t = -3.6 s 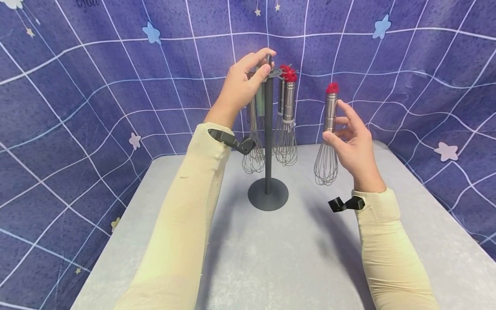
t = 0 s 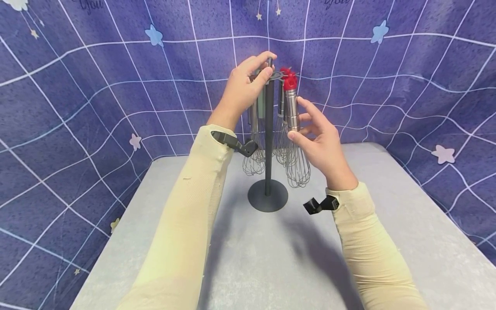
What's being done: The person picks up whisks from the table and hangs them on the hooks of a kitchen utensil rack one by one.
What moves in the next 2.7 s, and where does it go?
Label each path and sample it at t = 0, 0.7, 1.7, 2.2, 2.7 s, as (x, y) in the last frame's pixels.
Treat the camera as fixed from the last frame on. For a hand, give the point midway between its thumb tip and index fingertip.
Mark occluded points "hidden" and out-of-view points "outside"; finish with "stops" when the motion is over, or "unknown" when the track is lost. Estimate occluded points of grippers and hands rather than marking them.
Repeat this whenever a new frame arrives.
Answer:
steel whisk with red top: (294, 133) (284, 132) stops
right hand: (288, 116) (279, 117) (279, 137) (280, 136) (283, 135)

